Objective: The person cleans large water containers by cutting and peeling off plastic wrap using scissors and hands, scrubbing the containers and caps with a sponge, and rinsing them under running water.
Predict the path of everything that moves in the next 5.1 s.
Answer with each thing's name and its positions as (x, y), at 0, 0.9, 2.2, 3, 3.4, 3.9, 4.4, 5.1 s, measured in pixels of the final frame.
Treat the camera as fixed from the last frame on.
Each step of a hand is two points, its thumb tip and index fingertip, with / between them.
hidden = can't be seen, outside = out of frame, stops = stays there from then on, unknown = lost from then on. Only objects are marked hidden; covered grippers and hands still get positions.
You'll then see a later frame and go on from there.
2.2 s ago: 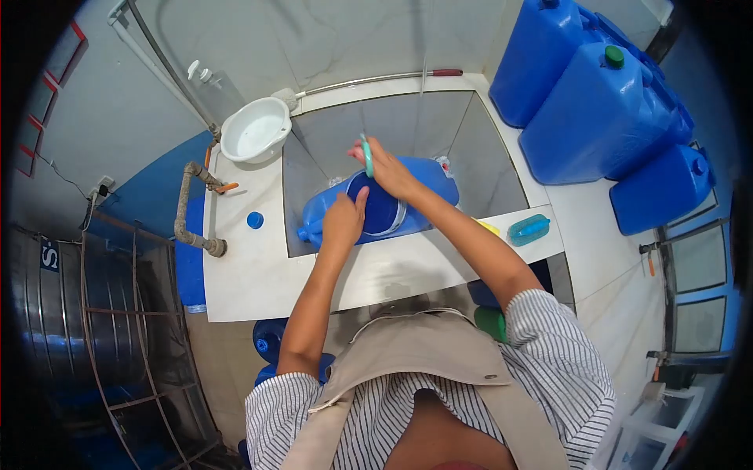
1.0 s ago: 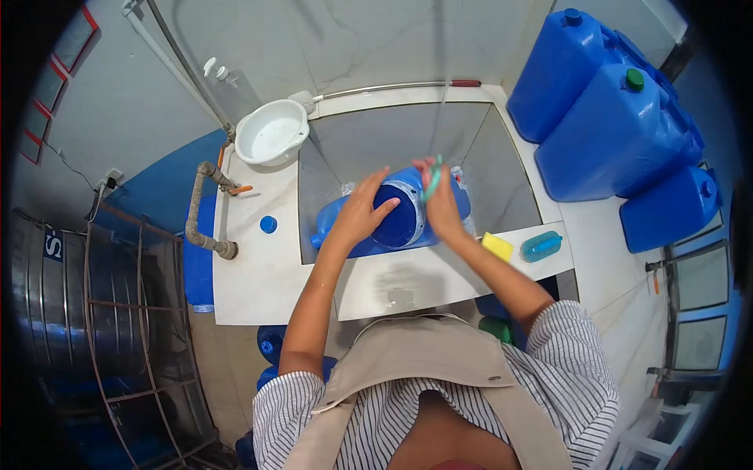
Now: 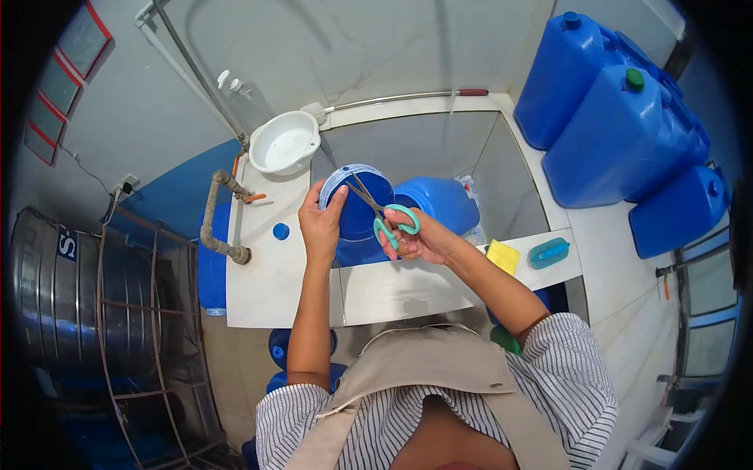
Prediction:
large round dark blue lid: (358, 202) (348, 207) (316, 151) (410, 160) (367, 163) (319, 170) (278, 229) (280, 228)
teal-handled scissors: (384, 213) (351, 167) (386, 214) (429, 284) stops
yellow sponge: (502, 256) (502, 256) (502, 256) (498, 235) (374, 137) (266, 174) (273, 143) (399, 164)
white and blue plastic seal strip: (339, 177) (326, 187) hidden hidden hidden hidden hidden hidden
left hand: (345, 187)/(340, 181) (344, 192)/(336, 183) (315, 173)/(294, 146) (375, 149)/(405, 143) (335, 156)/(363, 146) (275, 178)/(297, 165) (247, 228)/(260, 221) (398, 208)/(386, 198)
right hand: (387, 209)/(388, 240) (359, 176)/(355, 159) (365, 199)/(376, 212) (489, 250)/(495, 225) (379, 143)/(374, 131) (280, 176)/(279, 165) (277, 144)/(276, 136) (404, 171)/(408, 158)

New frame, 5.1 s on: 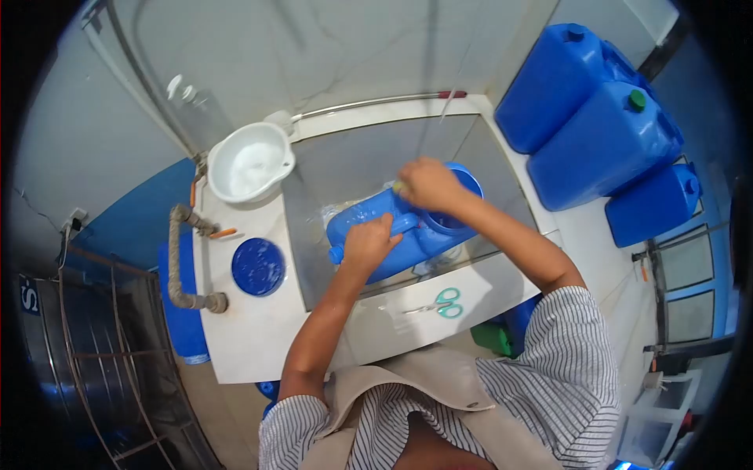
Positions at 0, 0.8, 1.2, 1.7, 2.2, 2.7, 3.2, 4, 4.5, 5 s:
large blue wide-mouth water container: (402, 230) (388, 207) (385, 200) (354, 228) (353, 231) (352, 230) (360, 224) (368, 222) (375, 228) (354, 239)
yellow sponge: (400, 186) (435, 165) (416, 206) (395, 249) (363, 170) (359, 172) (381, 162) (406, 125) (390, 124) (379, 165)
left hand: (398, 235)/(385, 224) (403, 178)/(385, 191) (388, 175)/(366, 186) (317, 202)/(314, 225) (313, 206)/(310, 227) (315, 203)/(312, 225) (329, 200)/(325, 217) (361, 189)/(347, 169) (378, 192)/(361, 175) (326, 195)/(317, 190)
right hand: (405, 193)/(407, 177) (421, 187)/(420, 168) (398, 217)/(387, 210) (384, 243)/(374, 238) (363, 195)/(358, 174) (353, 202)/(345, 184) (368, 196)/(367, 169) (397, 138)/(392, 133) (390, 130)/(383, 131) (367, 197)/(364, 175)

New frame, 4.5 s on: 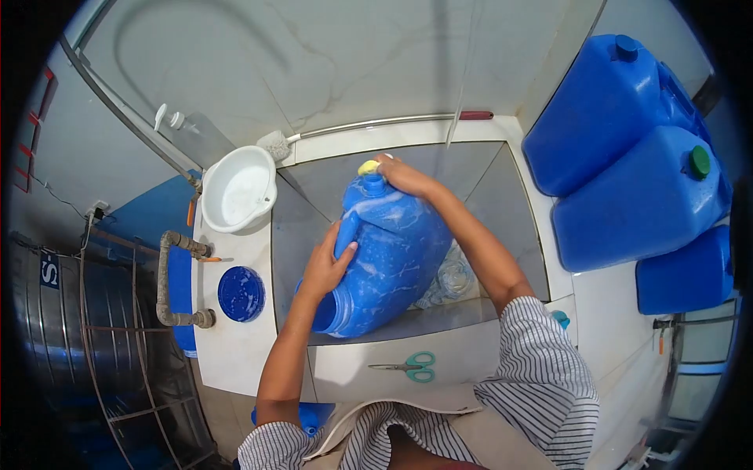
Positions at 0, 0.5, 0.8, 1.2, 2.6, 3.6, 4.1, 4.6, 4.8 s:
large blue wide-mouth water container: (381, 253) (361, 256) (358, 255) (357, 254) (377, 236) (439, 234) (423, 261) (409, 357) (414, 380)
yellow sponge: (369, 167) (343, 227) (409, 224) (339, 242) (363, 256) (449, 186) (434, 184) hidden hidden
left hand: (353, 245)/(340, 220) (309, 233)/(304, 224) (306, 232)/(304, 224) (311, 227)/(301, 213) (331, 192)/(318, 177) (429, 215)/(414, 210) (415, 247)/(401, 238) (420, 401)/(419, 392) (408, 427)/(409, 424)
right hand: (380, 166)/(376, 165) (345, 245)/(345, 219) (405, 235)/(406, 228) (341, 248)/(336, 239) (358, 274)/(368, 247) (472, 185)/(474, 176) (448, 191)/(445, 181) unknown

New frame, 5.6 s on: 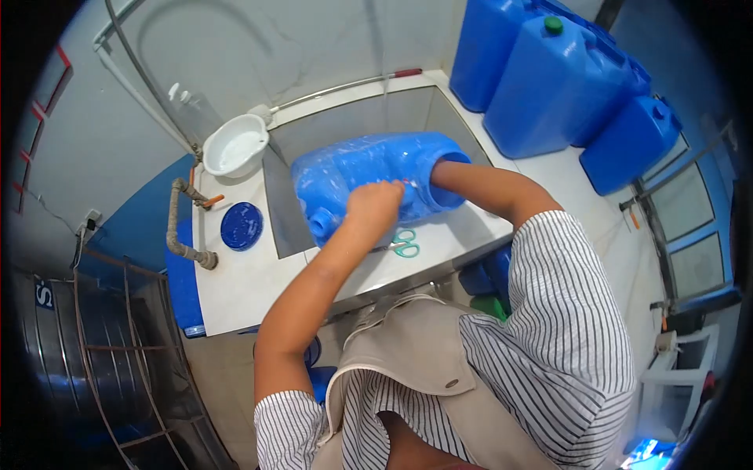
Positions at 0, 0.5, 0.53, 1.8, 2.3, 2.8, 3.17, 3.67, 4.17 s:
large blue wide-mouth water container: (374, 186) (379, 181) (380, 180) (358, 174) (364, 153) (377, 141) (392, 131) (387, 136) (370, 161)
yellow sponge: hidden hidden hidden (411, 166) (238, 149) stops
left hand: (392, 199)/(392, 192) (394, 214)/(393, 211) (395, 218)/(394, 215) (370, 190)/(363, 182) (349, 148)/(339, 139) (361, 119)/(346, 122) (390, 100)/(382, 93) (383, 106)/(371, 99) (332, 156)/(325, 156)

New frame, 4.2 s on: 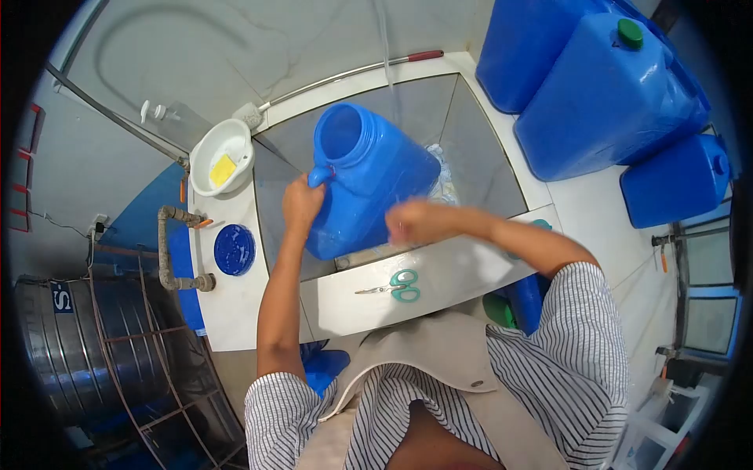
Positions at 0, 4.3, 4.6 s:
large blue wide-mouth water container: (369, 183) hidden (264, 220)
teal-handled scissors: (393, 287) (401, 121) (471, 186)
right hand: (396, 240)/(397, 230) (393, 142)/(401, 143) (470, 199)/(478, 188)

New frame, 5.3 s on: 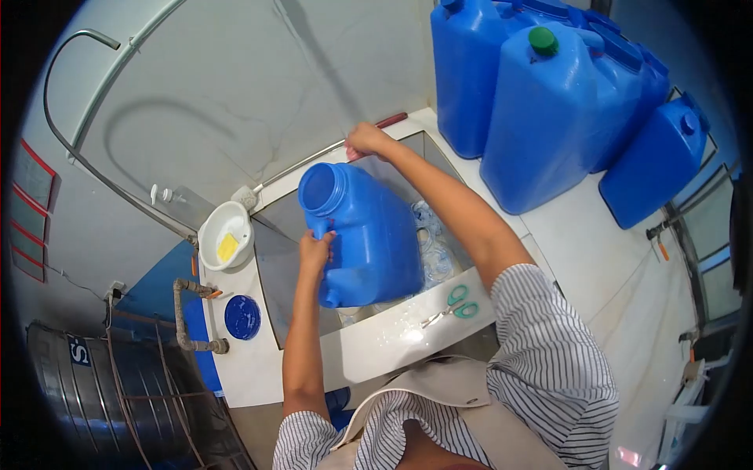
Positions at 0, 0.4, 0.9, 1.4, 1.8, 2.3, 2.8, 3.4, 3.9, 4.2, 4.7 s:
large blue wide-mouth water container: (362, 237) (367, 217) (373, 213) (364, 221) (352, 228) (372, 223) (336, 233) (252, 213) (246, 211) (283, 234) (273, 233)
left hand: (331, 231)/(327, 234) (341, 199)/(331, 204) (370, 169)/(358, 167) (353, 183)/(340, 190) (326, 212)/(324, 217) (351, 175)/(348, 189) (289, 270)/(300, 270) (196, 308)/(218, 296) (184, 309)/(203, 295) (217, 319)/(233, 307) (206, 321)/(221, 309)
right hand: (351, 143)/(349, 151) (337, 144)/(333, 150) (330, 142)/(327, 148) (342, 136)/(343, 146) (338, 138)/(335, 146) (353, 163)/(349, 157) (333, 191)/(316, 168) (279, 106)/(302, 95) (273, 109)/(298, 103) (287, 124)/(311, 115) (288, 124)/(309, 116)

